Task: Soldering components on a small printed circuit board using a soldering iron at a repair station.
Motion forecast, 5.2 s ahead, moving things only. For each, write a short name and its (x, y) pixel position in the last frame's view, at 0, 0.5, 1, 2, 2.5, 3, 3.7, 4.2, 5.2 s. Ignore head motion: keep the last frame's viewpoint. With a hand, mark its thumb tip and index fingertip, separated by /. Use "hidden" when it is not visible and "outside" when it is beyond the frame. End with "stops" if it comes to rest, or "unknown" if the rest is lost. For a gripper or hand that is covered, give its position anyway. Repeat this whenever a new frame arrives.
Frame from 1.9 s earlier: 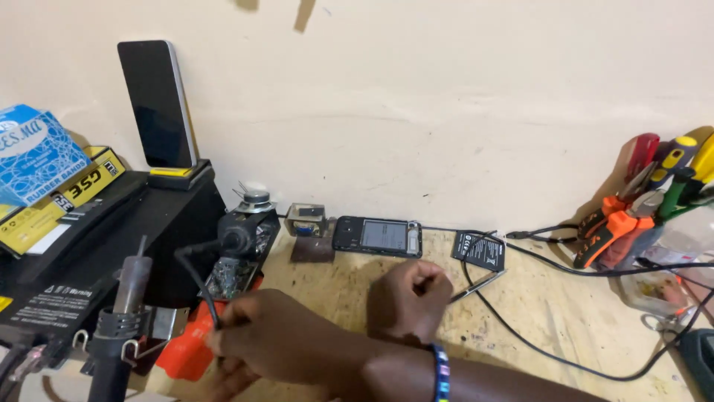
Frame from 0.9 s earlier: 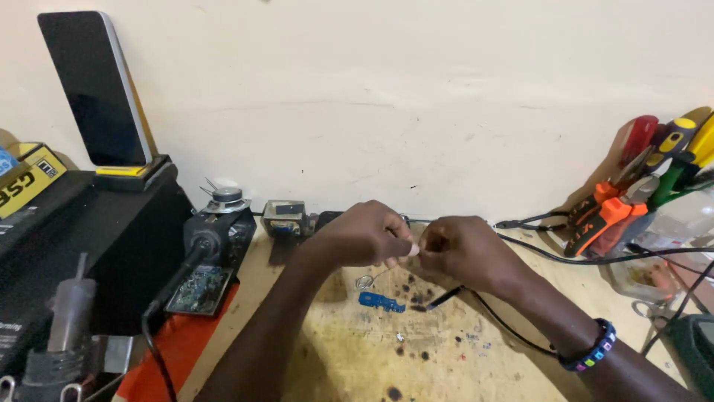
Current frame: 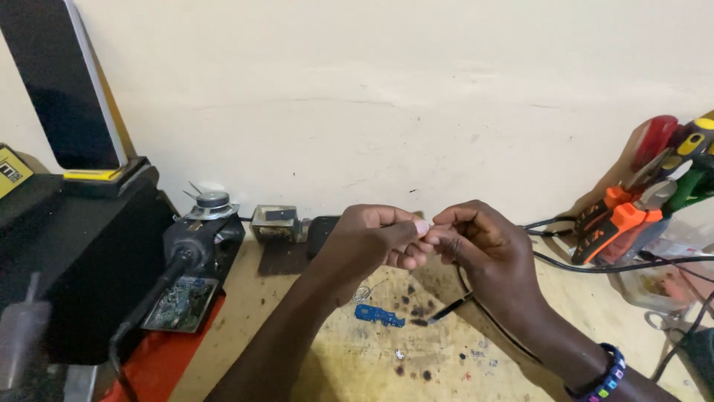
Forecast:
small blue circuit board: (379, 316) (379, 316) (379, 316) (379, 316) (379, 316) (379, 316) (397, 321) (391, 318) (378, 316)
tiny silver connector: (431, 226) (431, 224) (433, 226) (433, 226) (430, 227) (430, 225) (433, 229) (434, 228) (419, 305)
left hand: (424, 227)/(429, 238) (423, 221)/(430, 231) (426, 222)/(433, 230) (426, 220)/(432, 231) (423, 219)/(431, 232) (425, 220)/(431, 230) (391, 328)/(411, 316) (378, 326)/(396, 310) (375, 285)/(378, 283)
right hand: (435, 238)/(436, 222) (437, 232)/(436, 221) (441, 231)/(439, 220) (441, 230)/(440, 223) (439, 233)/(440, 224) (437, 232)/(438, 222) (440, 233)/(445, 226) (432, 242)/(436, 222) (425, 287)/(414, 281)

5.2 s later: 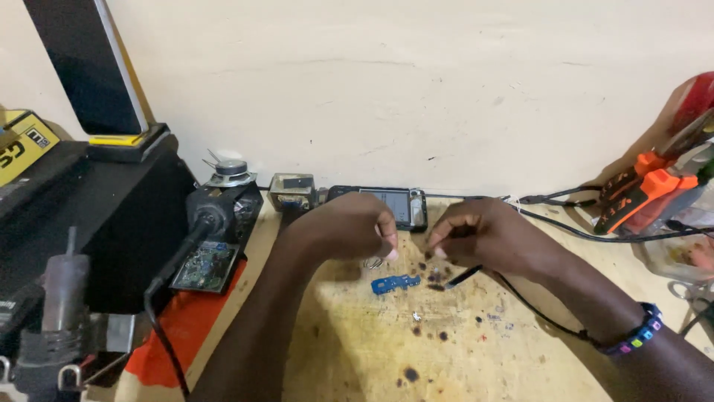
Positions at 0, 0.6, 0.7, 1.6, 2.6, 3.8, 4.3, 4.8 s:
black soldering iron: (187, 246) (173, 266) (171, 264) (506, 194) (545, 196) (526, 208) stops
small blue circuit board: (395, 284) (395, 284) (395, 284) (408, 281) (423, 221) stops
left hand: (392, 255)/(395, 253) (431, 219)/(417, 225) (428, 212)/(413, 219) (384, 270)/(377, 284) (425, 231)/(420, 232) (425, 233)/(416, 213) stops
right hand: (442, 258)/(432, 251) (180, 273)/(170, 261) (181, 268)/(172, 255) (515, 168)/(498, 192) (517, 205)/(538, 188) (491, 217)/(503, 203) stops

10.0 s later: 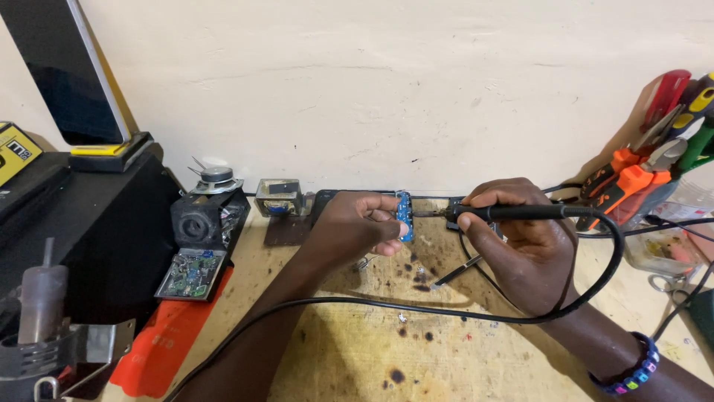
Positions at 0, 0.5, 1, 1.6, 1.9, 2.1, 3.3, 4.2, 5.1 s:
black soldering iron: (496, 212) (496, 212) (496, 212) (493, 212) (495, 212) (496, 212) (508, 207) (367, 179) (371, 183)
small blue circuit board: (405, 217) (404, 217) (404, 217) (404, 217) (404, 217) (405, 217) (403, 256) (404, 266) (404, 266)
left hand: (406, 227)/(401, 203) (405, 227)/(400, 205) (406, 227)/(400, 204) (405, 228)/(400, 205) (406, 228)/(401, 205) (405, 228)/(401, 205) (401, 266)/(401, 252) (282, 226)/(279, 228) (288, 239)/(275, 221)
right hand: (463, 216)/(476, 204) (463, 216)/(476, 203) (463, 217)/(475, 203) (464, 218)/(476, 203) (464, 218)/(477, 204) (464, 216)/(477, 203) (480, 209)/(492, 201) (342, 192)/(350, 182) (344, 205)/(355, 196)

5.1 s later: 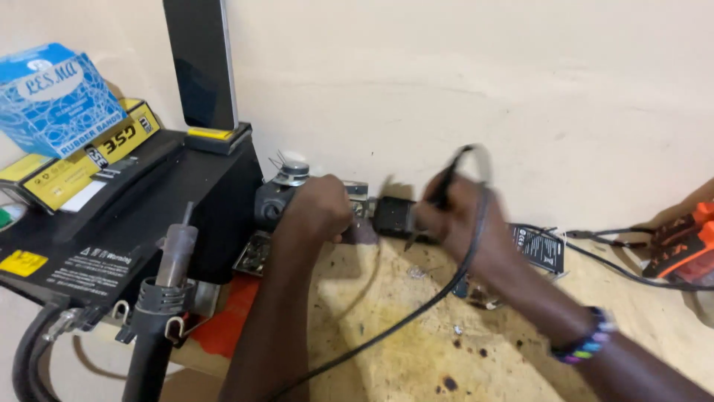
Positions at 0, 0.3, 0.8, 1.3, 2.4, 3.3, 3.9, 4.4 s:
black soldering iron: (440, 195) (583, 192) (553, 237) (548, 243) (538, 243) stops
small coil of solder wire: (416, 272) (416, 272) (416, 272) (440, 274) stops
left hand: (337, 237)/(327, 219) (373, 222)/(379, 238) (418, 274)/(420, 270) (443, 275)/(440, 277) stops
right hand: (412, 212)/(422, 206) (558, 189)/(561, 194) (524, 242)/(535, 234) (516, 246)/(527, 239) (509, 245)/(516, 241) (507, 240)/(518, 240) stops

